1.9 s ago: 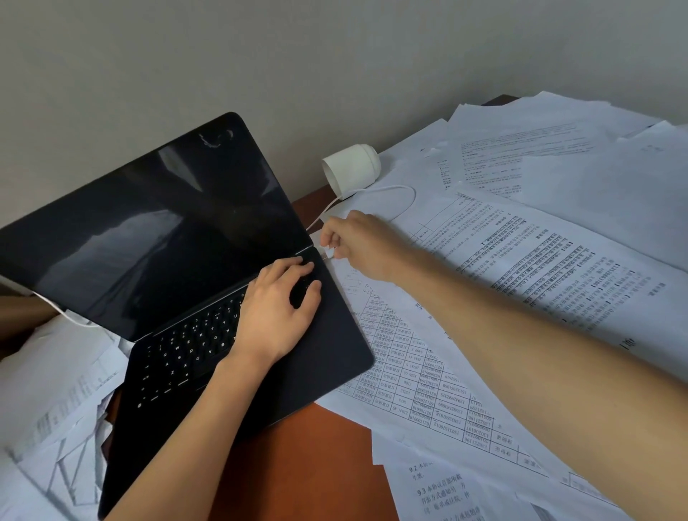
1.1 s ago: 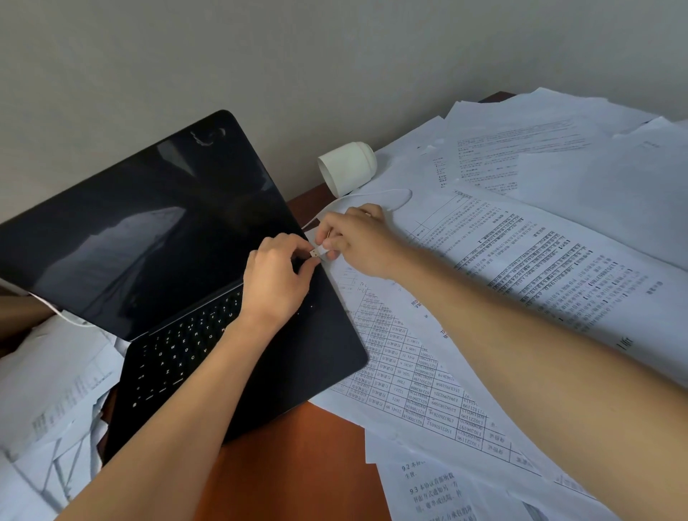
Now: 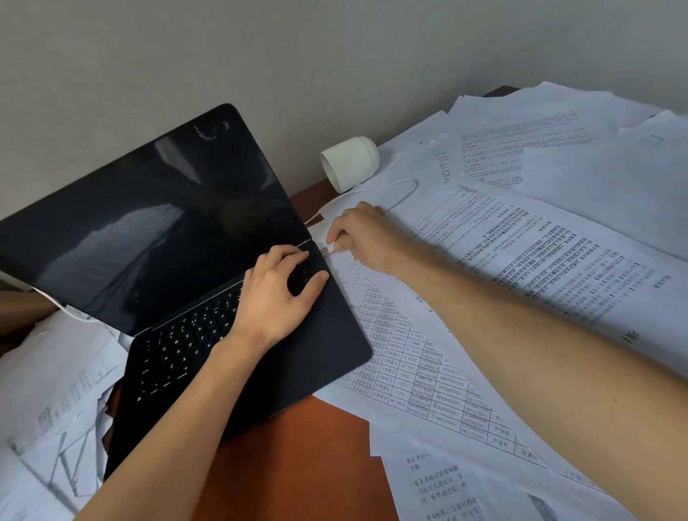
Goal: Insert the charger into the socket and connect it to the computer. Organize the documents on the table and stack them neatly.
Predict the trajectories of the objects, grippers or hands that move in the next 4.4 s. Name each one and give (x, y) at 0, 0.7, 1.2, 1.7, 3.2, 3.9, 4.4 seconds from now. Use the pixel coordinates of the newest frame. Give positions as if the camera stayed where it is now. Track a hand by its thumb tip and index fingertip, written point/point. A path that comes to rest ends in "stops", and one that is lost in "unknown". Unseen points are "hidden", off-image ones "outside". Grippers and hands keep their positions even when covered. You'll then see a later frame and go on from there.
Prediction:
white charging cable: (378, 186) (379, 187) (378, 186) (381, 188) (52, 329) stops
left hand: (320, 270)/(305, 249) (321, 272)/(305, 251) (324, 272)/(306, 254) (325, 273)/(308, 256) outside/(74, 466) outside outside
right hand: (335, 244)/(329, 241) (337, 244)/(330, 240) (333, 244)/(327, 241) (332, 244)/(328, 242) (171, 425)/(162, 415) outside outside

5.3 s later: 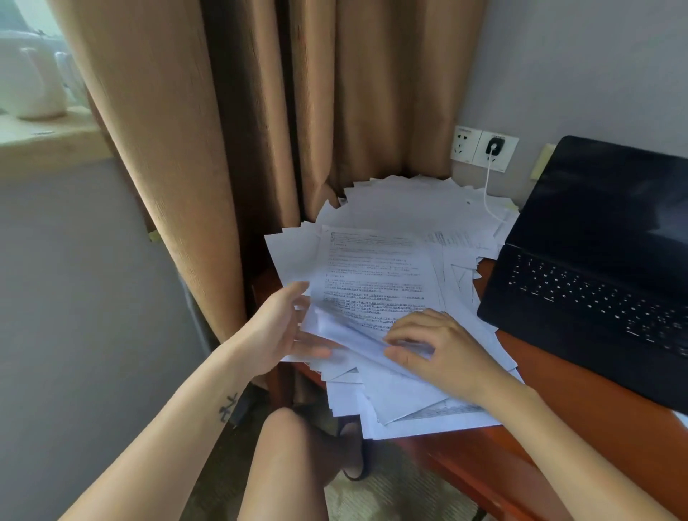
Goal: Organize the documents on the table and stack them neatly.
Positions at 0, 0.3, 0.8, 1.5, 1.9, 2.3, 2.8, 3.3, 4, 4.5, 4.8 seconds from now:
stack of white documents: (374, 295) (374, 298) (362, 276) (309, 287) (300, 294) (298, 306) (326, 345) (345, 348) (307, 282) (311, 294) (317, 297)
sheet with table and red stamp: (403, 395) (403, 395) (403, 395) (425, 344) (429, 340) (470, 351) (444, 338) (340, 328) (309, 281) (312, 295) (318, 295)
blank white sheet: hidden hidden hidden hidden hidden hidden hidden hidden (416, 313) (423, 307) (384, 257)
left hand: (313, 287)/(320, 297) (319, 313)/(318, 288) (321, 321)/(311, 296) (254, 322)/(254, 294) (246, 329)/(249, 303) (244, 340)/(247, 312) (286, 368)/(286, 338) (298, 355)/(289, 336) (265, 311)/(250, 282) (262, 323)/(257, 301) (278, 325)/(269, 298)
right hand: (386, 348)/(386, 343) (417, 323)/(406, 316) (412, 282)/(414, 251) (402, 316)/(437, 267) (432, 310)/(434, 289) (488, 324)/(485, 282) (467, 315)/(471, 286) (398, 303)/(397, 275) (384, 255)/(382, 225) (404, 241)/(401, 240) (377, 237)/(387, 247)

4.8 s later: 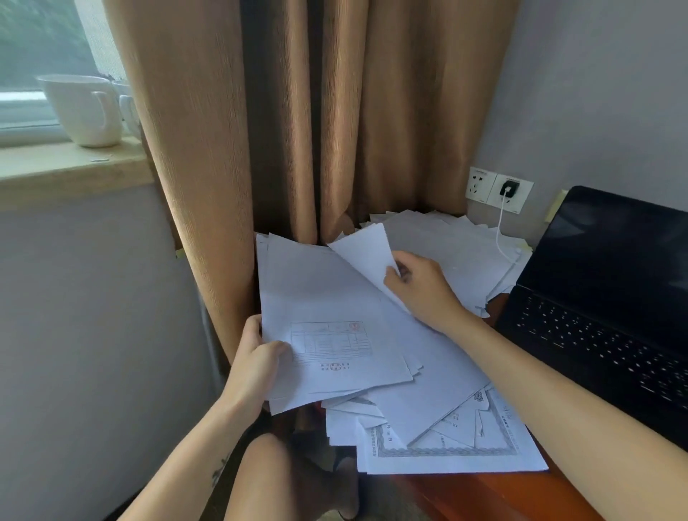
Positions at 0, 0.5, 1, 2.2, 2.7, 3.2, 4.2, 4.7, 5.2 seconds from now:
stack of white documents: (325, 324) (316, 340) (336, 349) (303, 327) (319, 341) (329, 338) (296, 332) (284, 332) (303, 328)
sheet with table and red stamp: (327, 322) (315, 375) hidden hidden hidden hidden hidden hidden hidden
blank white sheet: (392, 290) (350, 321) (339, 350) (303, 327) (286, 340) (282, 339) hidden hidden hidden
sheet with faint table: hidden (407, 270) (407, 270) (404, 263) (360, 310) (359, 326) (302, 331) (289, 331) (308, 328)
blank white sheet: hidden (435, 403) (435, 403) (435, 403) (435, 403) (435, 403) (409, 353) (412, 340) (460, 281)
left hand: (286, 348)/(280, 322) (299, 332)/(291, 328) (284, 310)/(291, 316) (254, 346)/(251, 326) (278, 335)/(275, 331) (292, 352)/(279, 332) (249, 355)/(250, 326) (237, 355)/(238, 322) (258, 348)/(257, 315)
right hand: (387, 270)/(397, 281) (396, 300)/(404, 284) (391, 326)/(392, 306) (442, 284)/(434, 289) (438, 344)/(415, 344) (425, 318)/(423, 302) (403, 341)/(450, 311) (441, 321)/(445, 310) (511, 277)/(518, 266)

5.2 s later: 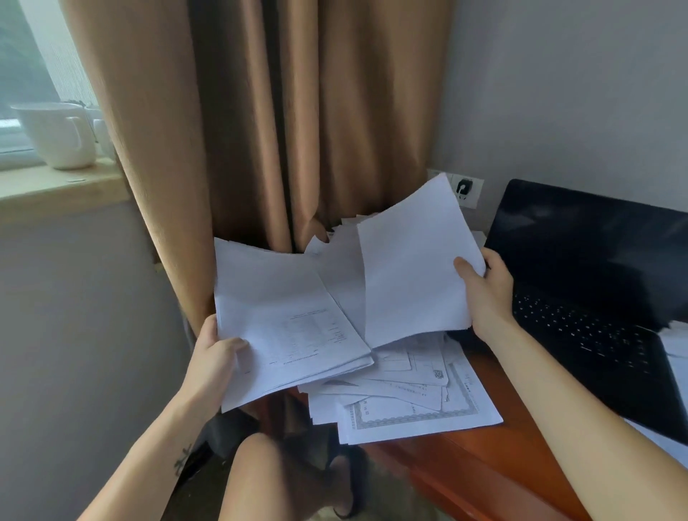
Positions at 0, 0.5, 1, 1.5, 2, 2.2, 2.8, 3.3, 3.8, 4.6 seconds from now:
stack of white documents: (282, 322) (321, 332) (311, 333) (313, 332) (277, 325) (264, 322) (257, 313) (256, 311) (286, 322) (312, 340)
sheet with faint table: (285, 320) (318, 352) hidden hidden hidden hidden hidden hidden hidden hidden
blank white sheet: (417, 266) (323, 294) (319, 325) (313, 330) (277, 326) (263, 322) (257, 314) (256, 312) (286, 323) hidden
blank white sheet: hidden hidden hidden hidden (364, 315) (368, 320) (360, 322) (376, 321) (400, 258) (317, 339)
left hand: (240, 344)/(237, 314) (296, 335)/(285, 310) (264, 329)/(280, 324) (286, 329)/(272, 321) (220, 347)/(218, 311) (207, 343)/(206, 309) (202, 336)/(200, 305) (202, 336)/(197, 305) (236, 339)/(231, 311) (269, 332)/(256, 323)
right hand: (461, 260)/(467, 250) (338, 323)/(336, 302) (364, 340)/(367, 310) (365, 340)/(367, 317) (381, 365)/(379, 320) (381, 372)/(383, 321) (379, 365)/(375, 332) (424, 332)/(412, 318) (435, 296)/(432, 287) (375, 346)/(381, 315)

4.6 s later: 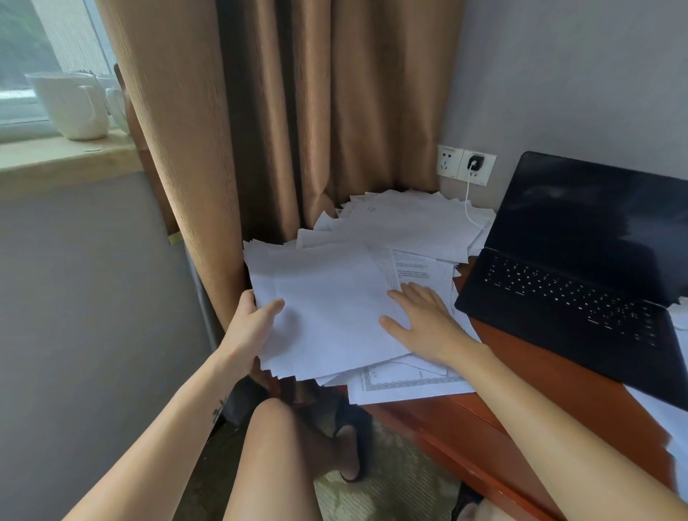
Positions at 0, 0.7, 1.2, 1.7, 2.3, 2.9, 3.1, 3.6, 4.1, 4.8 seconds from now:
stack of white documents: (323, 309) (311, 300) (343, 195) (383, 212) (374, 203) (372, 208) (371, 215) (347, 254) (314, 274) (314, 274)
blank white sheet: (328, 308) (314, 310) (340, 214) (377, 224) (370, 213) (371, 213) (370, 221) (347, 257) (314, 275) (314, 275)
left hand: (281, 300)/(268, 293) (270, 307)/(260, 274) (293, 224)/(288, 198) (333, 226)/(331, 211) (331, 189)/(314, 174) (322, 190)/(318, 192) (327, 211)/(324, 210) (303, 255)/(308, 256) (272, 275)/(279, 274) (271, 274)/(277, 270)
right hand: (384, 316)/(390, 287) (370, 302)/(373, 276) (405, 209)/(411, 187) (432, 219)/(439, 197) (423, 206)/(435, 187) (426, 217)/(427, 204) (418, 229)/(420, 215) (392, 251)/(388, 239) (384, 263)/(388, 242) (398, 249)/(409, 253)

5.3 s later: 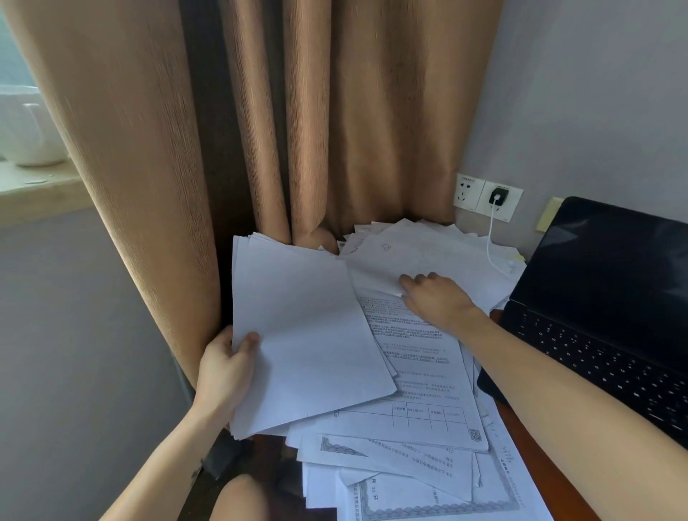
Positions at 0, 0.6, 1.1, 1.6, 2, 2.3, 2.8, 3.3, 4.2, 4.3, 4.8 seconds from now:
stack of white documents: (304, 335) (317, 341) (313, 366) (319, 366) (323, 364) (325, 365) (325, 356) (279, 352) (271, 379) (279, 383) (281, 394)
blank white sheet: (304, 335) (317, 341) (289, 349) hidden hidden hidden hidden hidden hidden hidden hidden
sheet with pencil sketch: (425, 263) (379, 311) (383, 373) (328, 400) (324, 393) (327, 401) (326, 388) (269, 400) (223, 481) (229, 494) hidden
printed form with QR code: (419, 371) (419, 371) (419, 371) (419, 371) (419, 371) (419, 371) (419, 371) (401, 368) (392, 367) (362, 371) (290, 391)
left hand: (252, 335)/(260, 329) (265, 330)/(270, 327) (275, 334)/(273, 340) (269, 342)/(275, 348) (274, 357)/(271, 349) (270, 358)/(275, 351) (278, 358)/(272, 343) (224, 371)/(222, 351) (208, 395)/(203, 374) (219, 395)/(214, 378) (223, 397)/(222, 387)
right hand: (417, 311)/(420, 295) (385, 301)/(380, 300) (397, 339)/(413, 310) (369, 344)/(381, 309) (356, 353)/(388, 320) (376, 342)/(393, 332) (385, 327)/(371, 315) (384, 443)/(387, 379) (425, 367)/(414, 355) (396, 377)/(384, 362) (363, 381)/(364, 358)

